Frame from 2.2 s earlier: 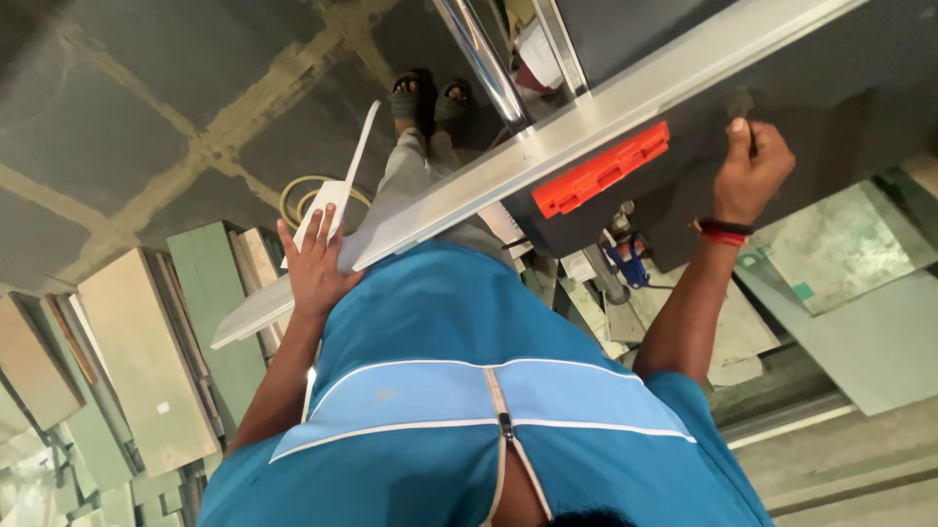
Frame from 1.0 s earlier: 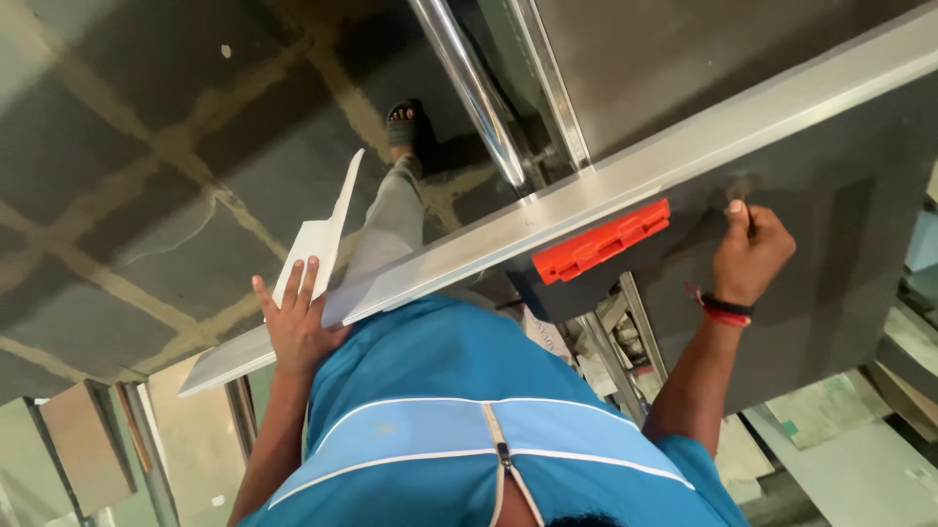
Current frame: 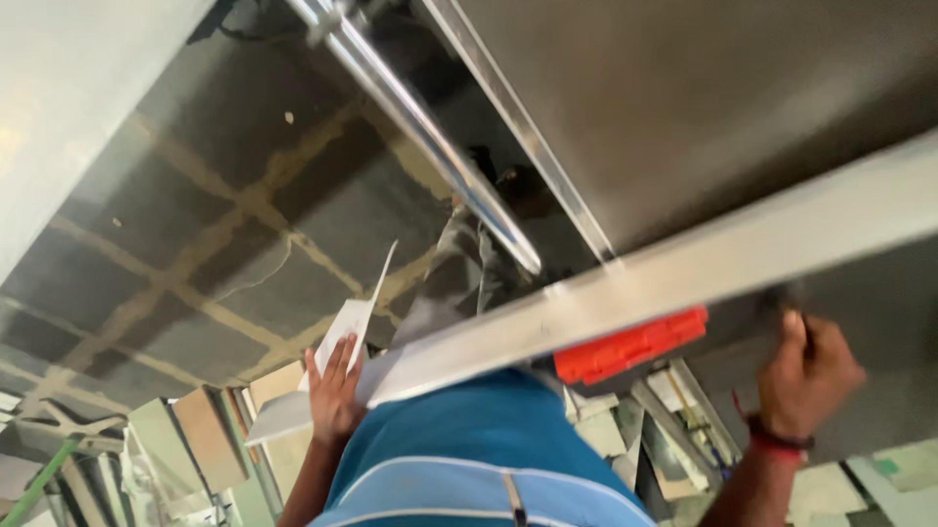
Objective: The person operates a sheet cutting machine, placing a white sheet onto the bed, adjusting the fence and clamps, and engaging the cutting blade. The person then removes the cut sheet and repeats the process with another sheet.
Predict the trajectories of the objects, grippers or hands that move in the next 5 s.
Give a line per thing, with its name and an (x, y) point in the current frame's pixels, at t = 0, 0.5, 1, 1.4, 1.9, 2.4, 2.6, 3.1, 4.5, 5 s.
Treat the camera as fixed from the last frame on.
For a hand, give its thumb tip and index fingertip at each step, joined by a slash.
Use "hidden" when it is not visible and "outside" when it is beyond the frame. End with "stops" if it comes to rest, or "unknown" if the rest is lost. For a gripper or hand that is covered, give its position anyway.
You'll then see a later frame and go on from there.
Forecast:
white paper sheet: (352, 322) (279, 283) (215, 219) (160, 257) (140, 232) (171, 226) (178, 233) (178, 251) (191, 205) (214, 139)
aluminium rip fence with red block: (579, 305) (527, 247) (457, 162) (392, 95) (336, 39) (333, 63) (322, 76) (369, 67) (353, 80) (333, 59)
left hand: (366, 389)/(359, 345) (314, 371)/(276, 311) (256, 330)/(208, 266) (207, 316)/(191, 257) (166, 301)/(159, 237) (175, 297)/(175, 239) (167, 303)/(162, 246) (153, 338)/(157, 271) (118, 291)/(164, 240) (182, 155)/(218, 150)
right hand: (794, 323)/(792, 327) (787, 258)/(780, 276) (753, 169)/(749, 192) (717, 108)/(715, 126) (698, 62)/(696, 95) (712, 39)/(717, 53) (715, 37)/(713, 52) (697, 101)/(698, 135) (679, 191)/(668, 195) (502, 303)/(480, 307)

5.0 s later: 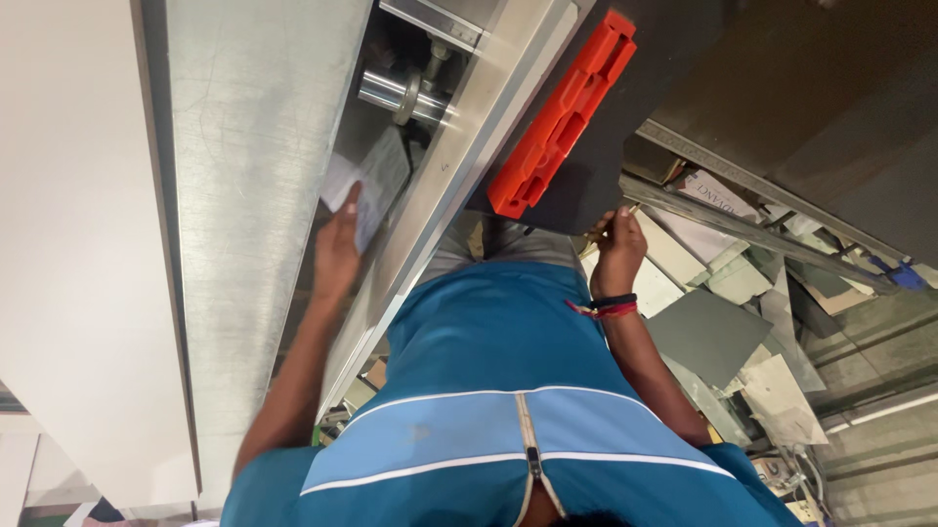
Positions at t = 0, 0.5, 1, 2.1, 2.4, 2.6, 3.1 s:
white paper sheet: (366, 183) (370, 172) (377, 167) (400, 170) (399, 144) (362, 146) (320, 202)
left hand: (357, 205)/(369, 188) (359, 206)/(370, 189) (362, 201)/(374, 183) (403, 230)/(416, 220) (410, 191)/(427, 188) (377, 189)/(388, 177) (352, 239)/(349, 215)
right hand: (626, 209)/(607, 219) (632, 203)/(612, 211) (612, 209)/(594, 206) (537, 182)/(520, 183) (523, 146)/(503, 152) (516, 127)/(497, 138) (564, 177)/(548, 185)

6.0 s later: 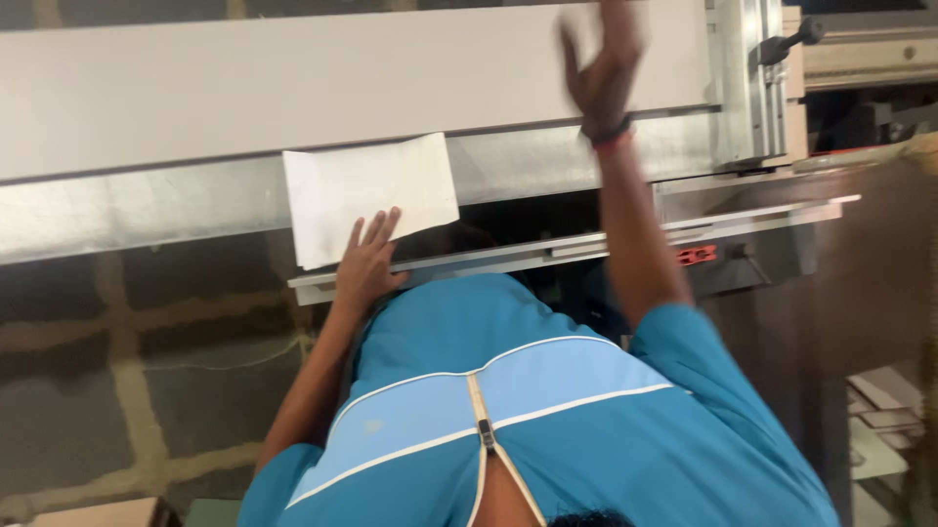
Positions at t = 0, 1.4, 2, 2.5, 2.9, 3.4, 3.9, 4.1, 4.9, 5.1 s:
left hand: (404, 273)/(394, 244) (415, 265)/(398, 235) (412, 263)/(396, 236) (412, 265)/(394, 243) (407, 268)/(390, 247) (405, 267)/(389, 252) (413, 258)/(395, 238) stops
right hand: (546, 55)/(554, 22) (531, 199)/(538, 210) (533, 196)/(540, 211) (533, 197)/(538, 211) (533, 199)/(537, 212) (535, 198)/(538, 210) (535, 190)/(540, 199) (535, 187)/(538, 195) (537, 193)/(543, 207) (537, 194)/(542, 208)

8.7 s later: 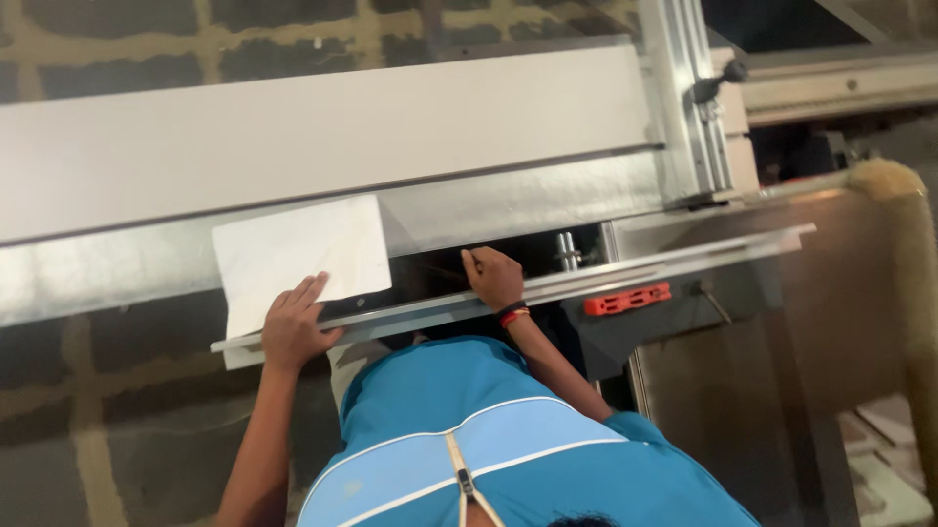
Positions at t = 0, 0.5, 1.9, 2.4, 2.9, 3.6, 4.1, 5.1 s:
right hand: (465, 250)/(472, 261) (464, 252)/(471, 265) (464, 250)/(471, 261) (464, 247)/(473, 261) (464, 247)/(474, 260) (464, 247)/(473, 260) (464, 247)/(474, 260) (495, 252)/(492, 255)

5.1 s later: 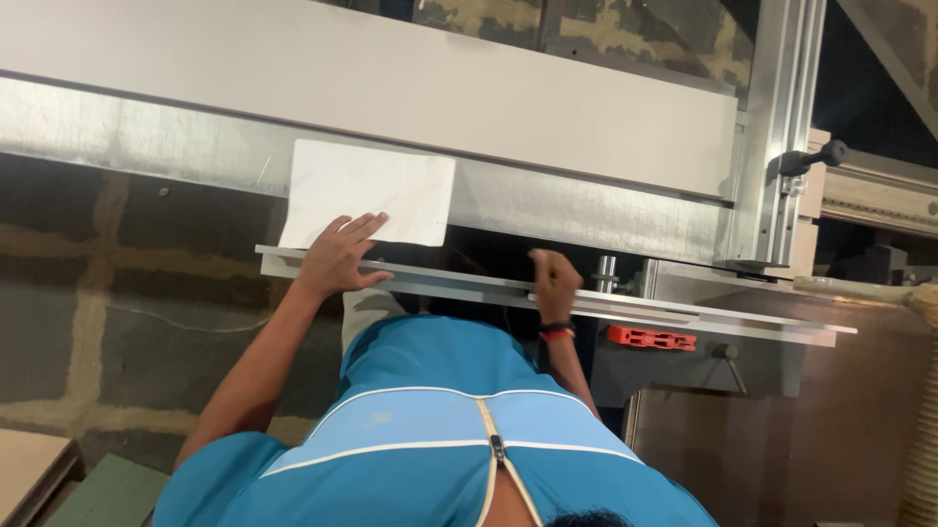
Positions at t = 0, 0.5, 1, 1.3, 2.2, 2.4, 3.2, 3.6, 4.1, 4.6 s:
white paper sheet: (369, 195) (581, 291) (597, 292) (592, 265) (557, 274) (553, 276) (541, 286) (515, 335) (518, 443) (510, 439)
aluminium rip fence with red block: (604, 305) (604, 305) (604, 305) (604, 305) (604, 305) (607, 318) (597, 328) (567, 369) (574, 448) (566, 452)
left hand: (388, 276)/(371, 243) (486, 305)/(517, 308) (506, 337)/(544, 332) (540, 305)/(533, 307) (499, 302)/(504, 301) (492, 300)/(499, 300) (465, 313)/(501, 321) (439, 366)/(493, 369) (448, 472)/(488, 479) (454, 469)/(475, 473)
right hand: (544, 255)/(540, 257) (587, 397)/(546, 420) (578, 392)/(550, 375) (573, 379)/(554, 369) (665, 414)/(650, 416) (730, 377)/(742, 391) (733, 376)/(732, 393) (719, 433)/(718, 452) (698, 521)/outside (697, 516)/outside

